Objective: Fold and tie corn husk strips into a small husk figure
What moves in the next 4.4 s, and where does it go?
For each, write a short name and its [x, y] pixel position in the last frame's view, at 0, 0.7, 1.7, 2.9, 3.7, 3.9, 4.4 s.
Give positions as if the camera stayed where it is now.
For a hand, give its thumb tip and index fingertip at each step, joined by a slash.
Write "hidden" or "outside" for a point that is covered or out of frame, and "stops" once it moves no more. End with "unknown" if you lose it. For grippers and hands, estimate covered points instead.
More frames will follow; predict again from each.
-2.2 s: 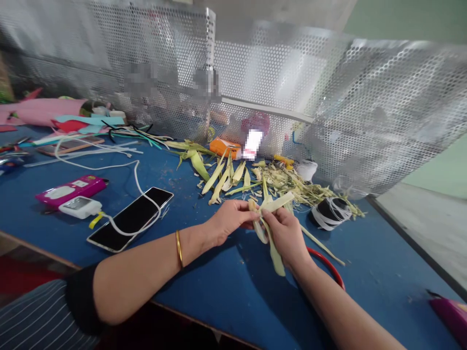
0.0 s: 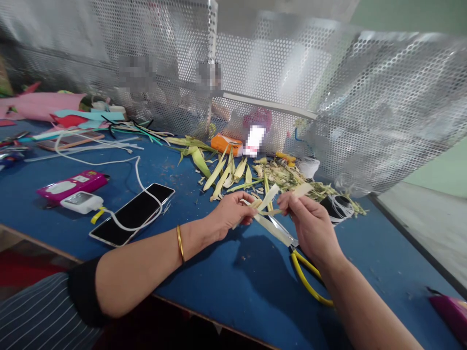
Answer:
knotted corn husk strips figure: [260, 211] [263, 211] [263, 211] [269, 229] [265, 219] [262, 218] [264, 213]
left hand: [257, 212]/[253, 203] [258, 213]/[252, 206] [262, 215]/[256, 208] [267, 236]/[266, 242] [277, 226]/[265, 230] [272, 227]/[268, 230] [269, 217]/[262, 224]
right hand: [285, 197]/[281, 213] [264, 216]/[276, 231] [266, 211]/[272, 230] [271, 203]/[277, 217] [273, 202]/[271, 208] [271, 204]/[266, 206] [268, 204]/[273, 216]

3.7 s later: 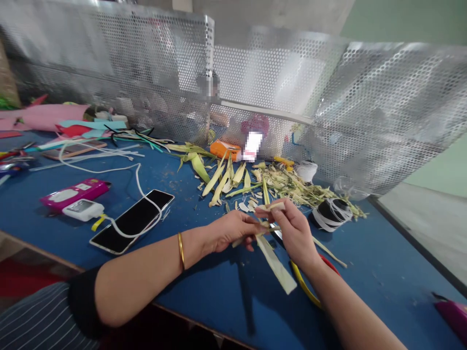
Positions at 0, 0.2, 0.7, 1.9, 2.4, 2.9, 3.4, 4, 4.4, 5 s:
knotted corn husk strips figure: [263, 224] [260, 223] [262, 218] [249, 210] [252, 208] [252, 209] [265, 226] [259, 221] [258, 224] [259, 229]
left hand: [275, 231]/[264, 235] [270, 232]/[266, 235] [267, 222]/[261, 229] [261, 213]/[255, 212] [259, 210]/[256, 211] [261, 210]/[250, 216] [274, 228]/[263, 242] [265, 217]/[259, 228] [261, 224]/[263, 232] [262, 228]/[262, 238]
right hand: [270, 207]/[269, 213] [268, 209]/[264, 211] [265, 209]/[271, 221] [249, 241]/[241, 243] [262, 213]/[263, 225] [264, 216]/[268, 229] [259, 215]/[264, 223] [266, 217]/[263, 222] [269, 214]/[270, 225] [270, 213]/[270, 221]

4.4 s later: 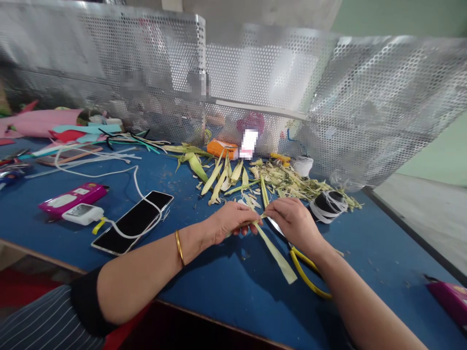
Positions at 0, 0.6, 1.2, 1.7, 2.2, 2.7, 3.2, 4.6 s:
knotted corn husk strips figure: [257, 219] [258, 224] [253, 205] [252, 204] [250, 204] [253, 204] [250, 201] [261, 219]
left hand: [260, 219]/[262, 226] [261, 222]/[261, 232] [254, 207]/[256, 207] [260, 208]/[255, 204] [255, 206]/[255, 204] [258, 204]/[253, 210] [251, 193]/[251, 202] [263, 216]/[264, 226]
right hand: [267, 209]/[268, 219] [268, 208]/[268, 216] [283, 207]/[278, 203] [254, 221]/[250, 224] [263, 211]/[259, 202] [257, 216]/[261, 231] [261, 214]/[262, 227] [281, 196]/[280, 194]

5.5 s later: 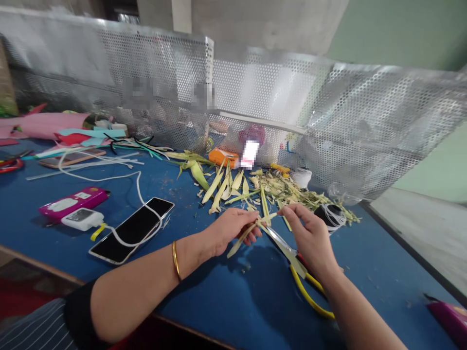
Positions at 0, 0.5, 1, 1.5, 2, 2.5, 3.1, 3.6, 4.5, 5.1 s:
knotted corn husk strips figure: [260, 221] [259, 220] [256, 218] [253, 219] [258, 216] [260, 217] [264, 225] [267, 227] [267, 228] [260, 222]
left hand: [261, 214]/[265, 229] [259, 216]/[258, 222] [263, 219]/[260, 218] [261, 220]/[259, 216] [262, 218]/[262, 221] [260, 214]/[263, 221] [265, 224]/[264, 234] [268, 227]/[267, 237] [270, 228]/[269, 233] [262, 220]/[261, 223]
right hand: [281, 210]/[278, 218] [267, 225]/[267, 235] [259, 233]/[250, 231] [263, 232]/[252, 226] [262, 226]/[264, 238] [265, 224]/[265, 233] [269, 219]/[270, 225] [272, 217]/[275, 223] [273, 215]/[274, 226] [271, 225]/[275, 236]

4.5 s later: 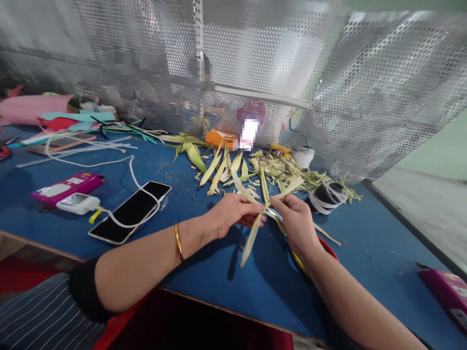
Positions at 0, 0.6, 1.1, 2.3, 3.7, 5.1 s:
knotted corn husk strips figure: [264, 208] [257, 203] [264, 213] [258, 194] [268, 216] [258, 205]
left hand: [268, 208]/[266, 212] [260, 201]/[259, 203] [277, 223]/[270, 230] [262, 200]/[262, 189] [272, 216]/[266, 223] [259, 202]/[265, 203]
right hand: [271, 195]/[272, 205] [268, 205]/[273, 215] [260, 208]/[264, 213] [269, 195]/[263, 201] [266, 203]/[273, 214] [267, 207]/[264, 212]

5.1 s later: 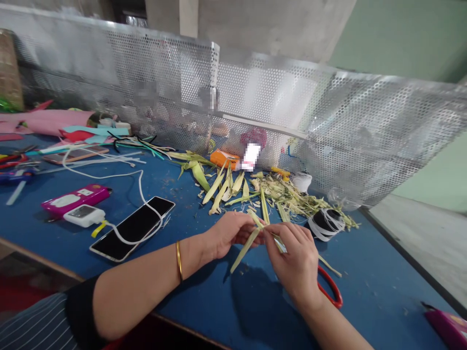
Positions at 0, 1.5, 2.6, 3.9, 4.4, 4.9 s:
left hand: [261, 225]/[267, 226] [267, 229]/[267, 225] [265, 238]/[268, 239] [258, 221]/[260, 218] [266, 237]/[268, 239] [262, 227]/[256, 222]
right hand: [270, 231]/[266, 235] [265, 223]/[268, 232] [270, 225]/[274, 236] [260, 228]/[263, 239] [269, 225]/[268, 229] [270, 244]/[265, 222]

